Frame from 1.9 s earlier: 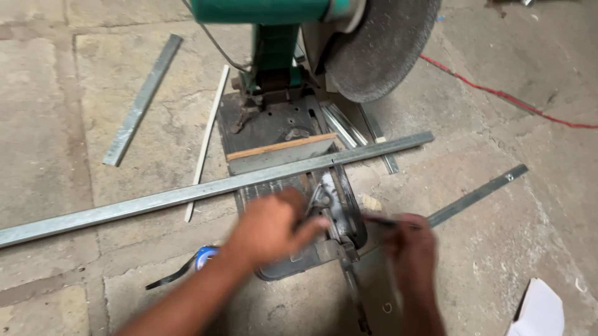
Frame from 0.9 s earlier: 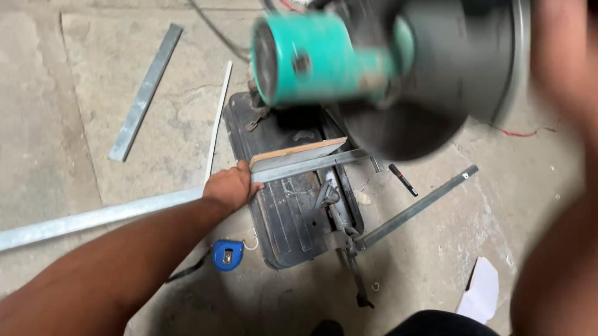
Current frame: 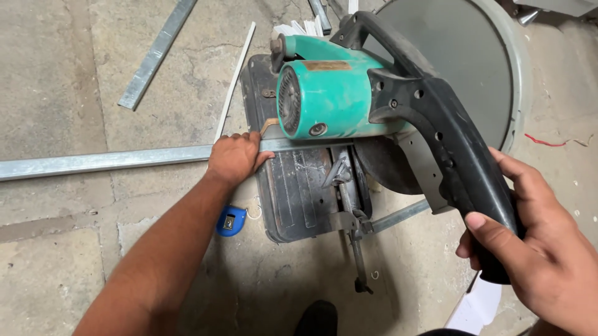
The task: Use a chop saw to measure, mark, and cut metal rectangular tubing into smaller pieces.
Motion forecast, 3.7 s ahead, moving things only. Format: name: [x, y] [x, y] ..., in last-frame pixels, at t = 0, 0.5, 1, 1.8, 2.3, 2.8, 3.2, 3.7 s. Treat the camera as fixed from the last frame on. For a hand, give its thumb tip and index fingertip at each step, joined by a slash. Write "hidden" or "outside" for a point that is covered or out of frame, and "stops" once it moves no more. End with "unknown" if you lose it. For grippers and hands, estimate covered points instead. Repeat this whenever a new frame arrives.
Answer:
long galvanized rectangular tube: [192, 153] [195, 152] [198, 153] [209, 154] stops
vise screw with crank handle: [360, 271] [360, 271] [360, 271] [359, 272] [357, 257] [358, 265] stops
left hand: [274, 155]/[251, 142] [274, 155]/[252, 142] [276, 155]/[255, 143] [382, 281]/[365, 278] [371, 252]/[356, 269] [333, 193]/[324, 188] [329, 235]/[319, 231] [370, 295]/[366, 287]
right hand: [475, 217]/[487, 158] [471, 216]/[485, 161] [476, 204]/[462, 138] [470, 195]/[450, 144] [469, 194]/[457, 140] [479, 195]/[463, 140] stops

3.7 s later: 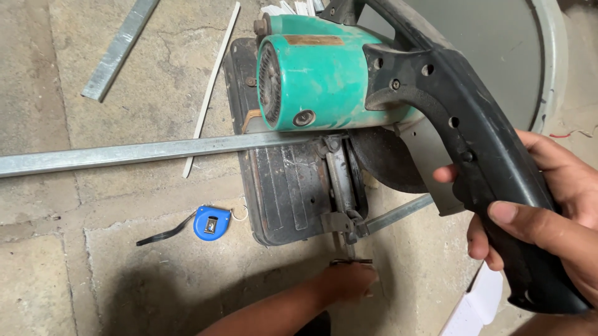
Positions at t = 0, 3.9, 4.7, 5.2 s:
long galvanized rectangular tube: [192, 147] [192, 147] [192, 147] [217, 141]
green chop saw: [367, 86] [381, 81] [383, 85] [384, 98]
vise screw with crank handle: [352, 261] [364, 254] [369, 256] [369, 256]
left hand: [368, 294]/[364, 286] [375, 15]/[357, 25] [280, 62]/[251, 58] [195, 149]/[193, 139]
right hand: [499, 208]/[488, 138] [361, 266]/[356, 254] [503, 163]/[488, 159] [493, 174]/[489, 173]

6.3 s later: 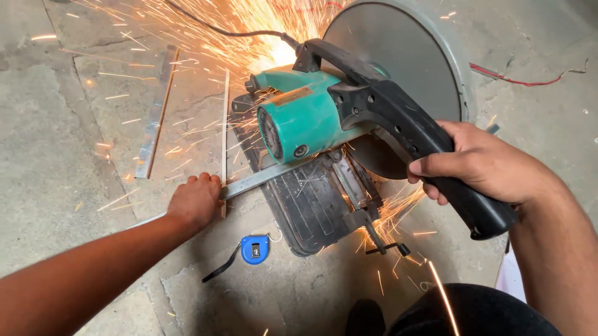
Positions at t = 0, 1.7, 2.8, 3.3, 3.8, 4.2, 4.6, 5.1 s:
long galvanized rectangular tube: [224, 192] [232, 186] [236, 190] [258, 179] [258, 178] [260, 180] [252, 192] [276, 187]
short cut piece of metal tube: hidden hidden [377, 123] [391, 117] [490, 154] [435, 215] [436, 222] [460, 286]
green chop saw: [340, 119] [328, 107] [307, 38] stops
left hand: [219, 203]/[211, 189] [211, 191]/[212, 187] [219, 199]/[214, 190] [223, 186]/[221, 183] [222, 182]/[220, 182] [221, 186]/[218, 186] [204, 197]/[204, 196] unknown
right hand: [412, 168]/[408, 159] [432, 141]/[410, 118] [522, 31]/[522, 35] [382, 128]/[380, 112] [483, 149]/[488, 145] [421, 190]/[427, 204] [417, 206]/[439, 211] [442, 288]/[459, 291]

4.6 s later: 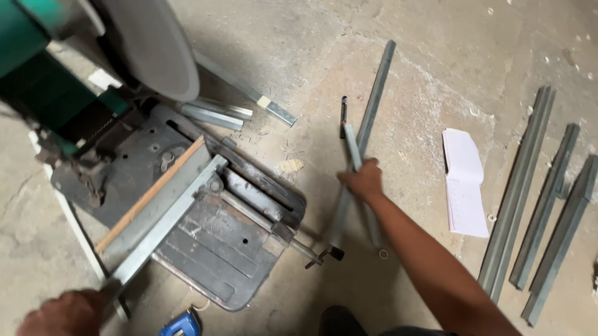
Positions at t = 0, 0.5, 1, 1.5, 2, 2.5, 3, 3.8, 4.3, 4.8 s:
black and red marker: [343, 116] [343, 116] [343, 116] [343, 116] [343, 116] [343, 116] [343, 116] [367, 273] [399, 315] [487, 270]
long galvanized rectangular tube: [121, 278] [160, 256] stops
short cut piece of metal tube: [363, 185] [419, 239] [450, 311] [452, 280] [459, 275] [453, 278] [445, 272] stops
blue tape measure: [181, 328] [181, 328] [181, 328] [183, 316] [190, 309] [197, 316] [217, 324] outside stops
right hand: [340, 175]/[366, 167] [401, 245]/[420, 238] [424, 287]/[434, 278] [428, 293]/[443, 288] [429, 281]/[442, 276] [428, 284]/[436, 279] [353, 163]/[363, 147] [378, 268]/[374, 261] [430, 288]/[400, 300] [534, 265]/[483, 265]

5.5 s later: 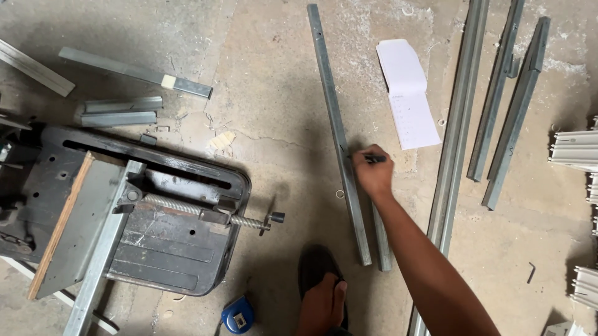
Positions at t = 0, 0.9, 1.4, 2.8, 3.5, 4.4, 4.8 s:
black and red marker: [371, 159] [387, 201] [372, 141] [319, 241] [289, 203] stops
long galvanized rectangular tube: [90, 289] [90, 289] [90, 289] [90, 289] outside outside outside
short cut piece of metal tube: [378, 217] [372, 202] [352, 140] [360, 146] stops
vise screw with crank handle: [265, 225] [265, 225] [265, 225] [265, 225] [283, 232] [244, 255] [230, 296]
left hand: [342, 280]/[338, 285] [340, 274]/[334, 282] [328, 263]/[331, 269] [305, 261]/[299, 253] outside outside outside
right hand: [357, 155]/[357, 156] [380, 193]/[383, 193] [364, 129]/[366, 127] [338, 206]/[334, 222] [305, 232]/[300, 218] [254, 243]/[247, 226] [260, 324]/[254, 317]

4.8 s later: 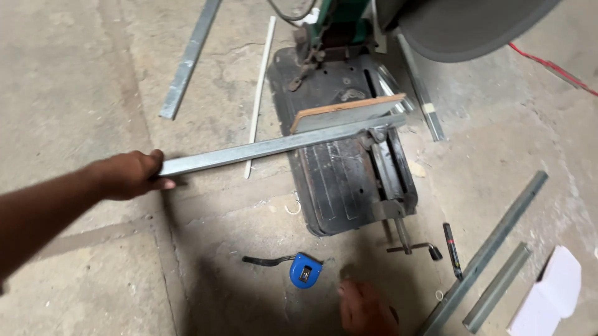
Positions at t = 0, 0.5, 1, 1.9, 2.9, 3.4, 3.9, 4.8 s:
black and red marker: [452, 250] [452, 250] [452, 250] [452, 250] [452, 250] [452, 250] [452, 250] [451, 234]
long galvanized rectangular tube: [192, 163] [264, 151] [268, 149] [287, 151] stops
blue tape measure: [305, 271] [305, 271] [305, 271] [302, 269] [103, 154] [154, 169] [134, 177] [170, 169]
left hand: [175, 184]/[159, 171] [267, 185]/[241, 153] [249, 168]/[224, 161] [299, 239]/[283, 197] [130, 159]/[116, 161] [180, 170]/[159, 181] [159, 176]/[146, 184] [189, 169]/[161, 162]
right hand: [351, 289]/[350, 280] [401, 264]/[393, 262] [339, 293]/[336, 292] [310, 293]/[304, 256] [483, 120]/[468, 117] [456, 112]/[447, 114] [463, 111]/[454, 117] [448, 240]/[456, 239]

